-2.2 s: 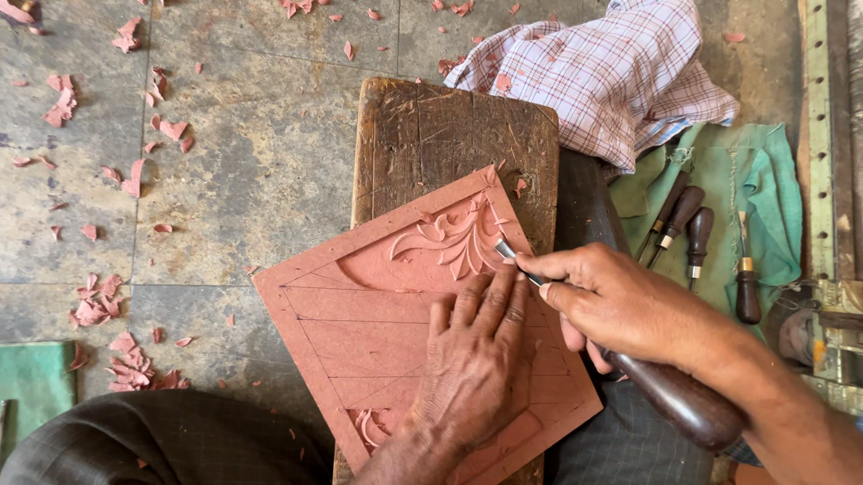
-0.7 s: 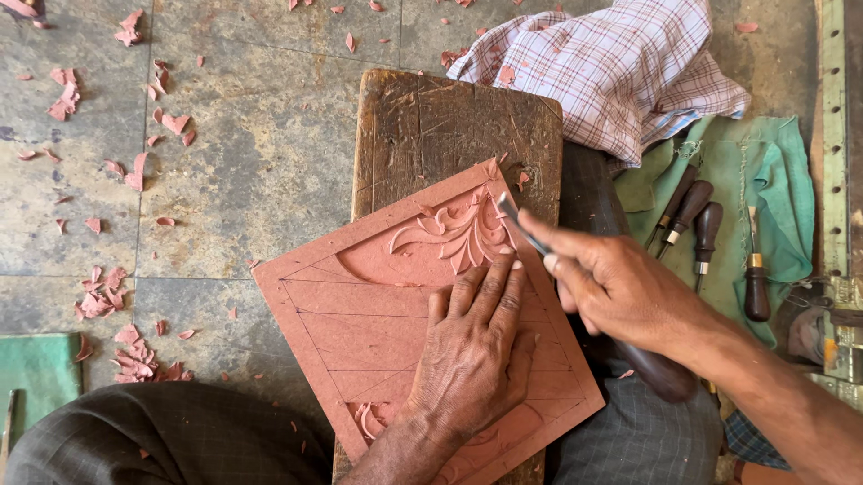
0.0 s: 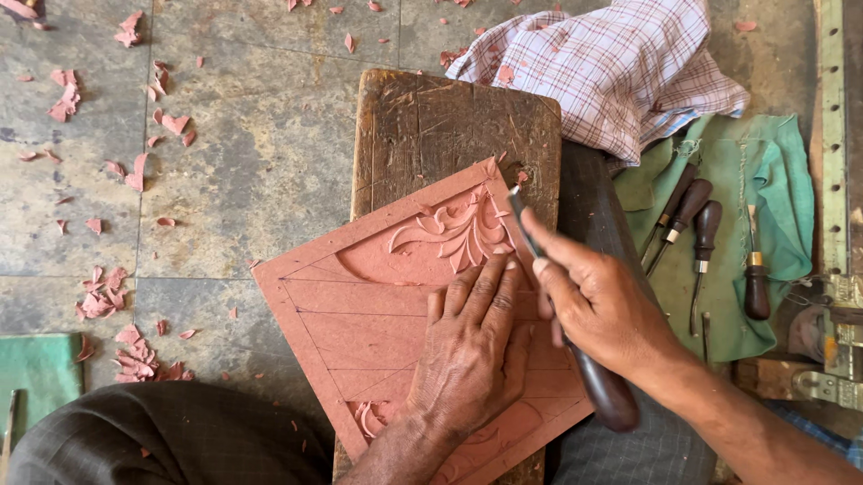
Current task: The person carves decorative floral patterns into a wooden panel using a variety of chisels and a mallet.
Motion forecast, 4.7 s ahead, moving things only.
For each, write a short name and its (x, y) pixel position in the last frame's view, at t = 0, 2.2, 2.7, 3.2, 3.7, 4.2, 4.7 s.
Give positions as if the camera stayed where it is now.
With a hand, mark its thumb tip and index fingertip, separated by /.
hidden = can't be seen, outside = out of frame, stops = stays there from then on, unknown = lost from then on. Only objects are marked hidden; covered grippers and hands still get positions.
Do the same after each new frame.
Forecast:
pink carved wooden panel: (426, 333) (445, 353) (445, 353) (445, 353) (445, 353) (443, 340) (380, 332)
worn brown wooden block: (454, 265) (454, 265) (454, 265) (454, 265) (454, 265) (446, 305) (359, 308)
chisel with dark wooden handle: (573, 321) (676, 395) (659, 430) hidden hidden hidden hidden
flat chisel with brass ferrule: hidden hidden (719, 443) (630, 463) (535, 484) outside (584, 394)
right hand: (535, 268)/(525, 212) (671, 354)/(691, 348) (719, 415)/(726, 392) (713, 403)/(710, 402) (483, 456)/(516, 479) (471, 462)/outside (516, 376)/(554, 379)

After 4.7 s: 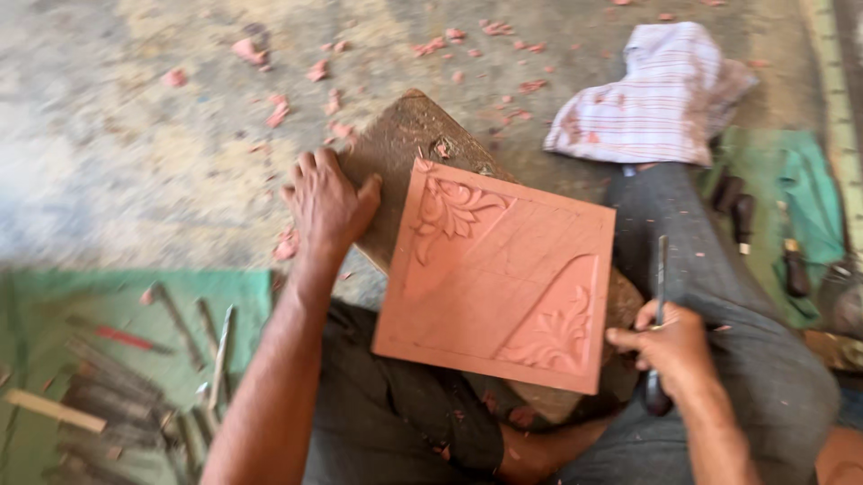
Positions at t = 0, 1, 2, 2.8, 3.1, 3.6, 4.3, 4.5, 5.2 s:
pink carved wooden panel: (496, 276) (509, 312) stops
worn brown wooden block: (483, 256) (470, 275) (478, 279) stops
flat chisel with brass ferrule: (658, 327) (545, 385) (487, 349) (477, 343) (484, 345) (485, 341) (476, 340) (482, 335) (425, 342)
left hand: (386, 172)/(337, 148) (409, 309)/(294, 257) (441, 275)/(317, 229) (435, 268)/(313, 225) (439, 271)/(314, 225) (436, 269)/(313, 225) (433, 267)/(314, 225) (434, 267)/(315, 226) (406, 254)/(313, 225)
right hand: (599, 319)/(632, 319) (537, 353)/(518, 341) (467, 314)/(448, 281) (457, 305)/(442, 275) (460, 307)/(444, 275) (460, 304)/(444, 274) (451, 299)/(440, 269) (454, 295)/(443, 268) (418, 289)/(418, 255)

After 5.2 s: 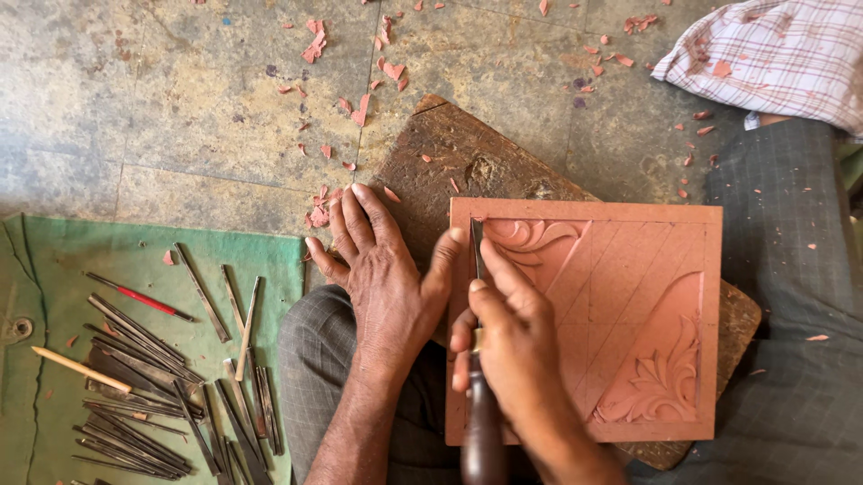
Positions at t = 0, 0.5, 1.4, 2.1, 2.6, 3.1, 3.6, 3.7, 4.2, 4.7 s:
flat chisel with brass ferrule: (480, 348) (531, 349) (483, 345) (533, 356) (540, 352) (496, 353) (532, 356) (525, 352) (535, 357) (489, 348)
left hand: (463, 235)/(354, 189) (488, 245)/(348, 187) (476, 238)/(350, 188) (487, 256)/(348, 196) (495, 256)/(347, 193) (481, 242)/(343, 191) (490, 254)/(346, 191) (488, 250)/(345, 191) (491, 255)/(345, 191) (479, 240)/(345, 189)
right hand: (478, 284)/(478, 238) (511, 298)/(497, 253) (477, 287)/(480, 238) (517, 305)/(501, 262) (520, 300)/(500, 259) (487, 298)/(483, 246) (514, 301)/(497, 261) (508, 298)/(492, 255) (514, 303)/(498, 260) (481, 294)/(477, 241)

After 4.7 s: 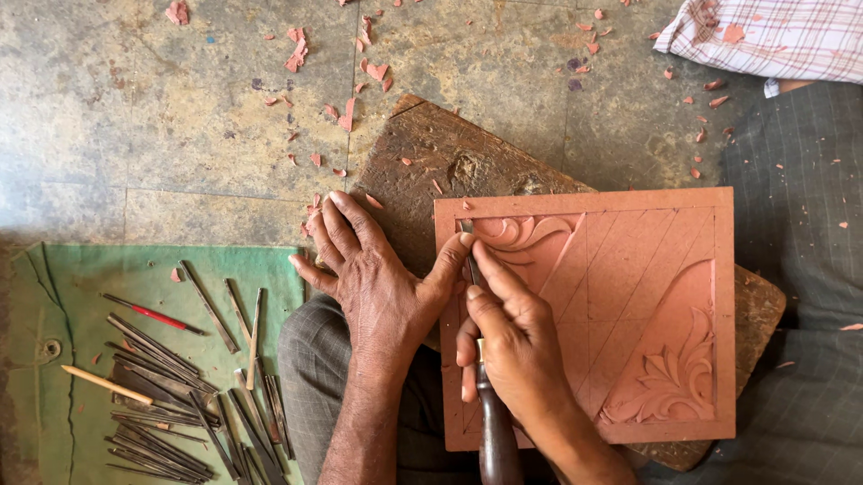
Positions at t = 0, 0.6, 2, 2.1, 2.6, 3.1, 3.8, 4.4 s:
pink carved wooden panel: (587, 318) (587, 318) (587, 318) (587, 318) (587, 318) (587, 318) (587, 312) (516, 300)
flat chisel with brass ferrule: (485, 350) (525, 354) (743, 337) (799, 317) (813, 277) (807, 276) outside (781, 344)
left hand: (470, 238)/(331, 196) (481, 250)/(332, 198) (390, 166)/(252, 133) (314, 200)/(207, 189) (354, 327)/(279, 308) (355, 325)/(284, 305) (456, 362)/(376, 321) (525, 381)/(507, 369)
right hand: (473, 295)/(469, 240) (503, 299)/(488, 253) (716, 295)/(741, 237) (754, 307)/(787, 255) (779, 269)/(797, 243) (778, 266)/(790, 236) (804, 311)/(823, 273) (729, 269)/(722, 235)

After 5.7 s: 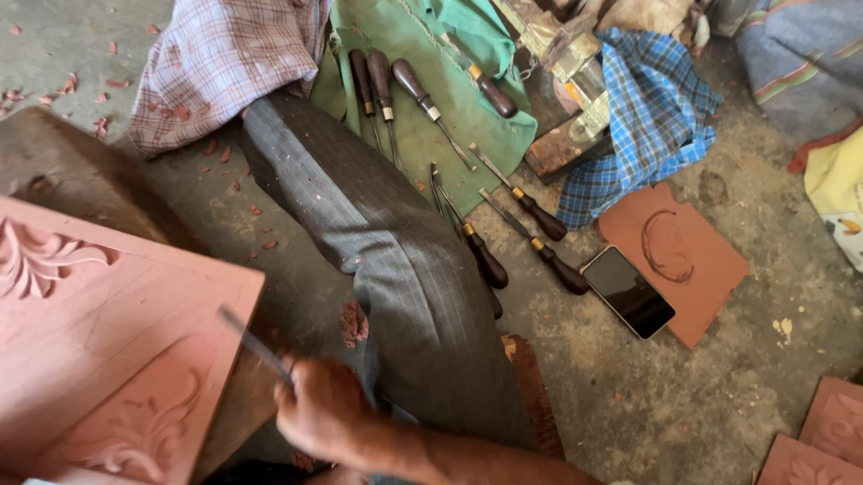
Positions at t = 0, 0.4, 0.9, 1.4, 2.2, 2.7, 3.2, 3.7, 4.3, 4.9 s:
pink carved wooden panel: (101, 350) (129, 336) (87, 333) (88, 337) (245, 336) (224, 360) (188, 370) stops
worn brown wooden block: (101, 269) (101, 269) (101, 269) (101, 269) (191, 319) (176, 328) stops
flat chisel with brass ferrule: (290, 380) (314, 390) (507, 230) (504, 231) hidden hidden hidden hidden hidden hidden
dark-handled chisel with brass collar: (473, 238) (473, 238) (473, 238) (468, 232) (446, 245) (428, 255) (311, 330) (303, 350) (305, 353) (297, 356)
left hand: (341, 381)/(338, 384) (308, 367)/(274, 347) (322, 316)/(278, 310) (303, 275)/(277, 304) (403, 345)/(388, 366) (324, 376)/(289, 314) (248, 320)/(85, 355) (258, 312)/(81, 348) (256, 314)/(87, 346) (256, 314)/(89, 345)
right hand: (276, 380)/(283, 364) (301, 410)/(290, 379) (492, 230)/(493, 213) (458, 221)/(462, 205) (489, 189)/(482, 177) (420, 231)/(401, 210) (318, 335)/(286, 281) (298, 345)/(276, 311) (289, 354)/(277, 314) (276, 356)/(265, 315)

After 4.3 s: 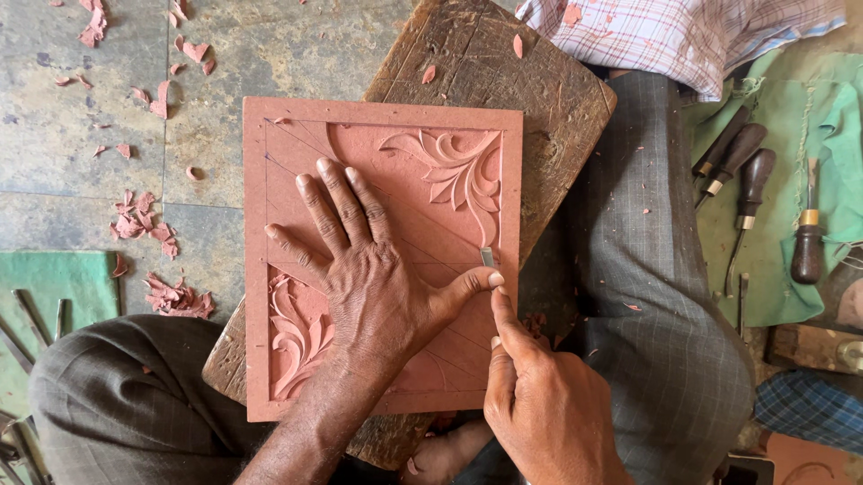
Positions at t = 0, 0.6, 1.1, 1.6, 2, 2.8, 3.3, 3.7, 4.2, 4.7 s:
dark-handled chisel with brass collar: (510, 357) (513, 361) (520, 362) (536, 304) (532, 351) (510, 366) (512, 362) (556, 319) (561, 267) (508, 357)
left hand: (494, 283)/(342, 180) (494, 283)/(342, 179) (500, 275)/(342, 176) (499, 265)/(339, 174) (498, 289)/(335, 176) (502, 279)/(349, 178) (501, 271)/(347, 177) (513, 257)/(344, 174) (498, 278)/(341, 171) (504, 272)/(351, 174)
right hand: (490, 342)/(494, 290) (489, 339)/(492, 286) (501, 333)/(498, 279) (524, 299)/(511, 250) (512, 321)/(509, 274) (499, 336)/(499, 282) (503, 331)/(497, 278) (533, 310)/(516, 259) (541, 269)/(531, 210) (500, 335)/(505, 275)

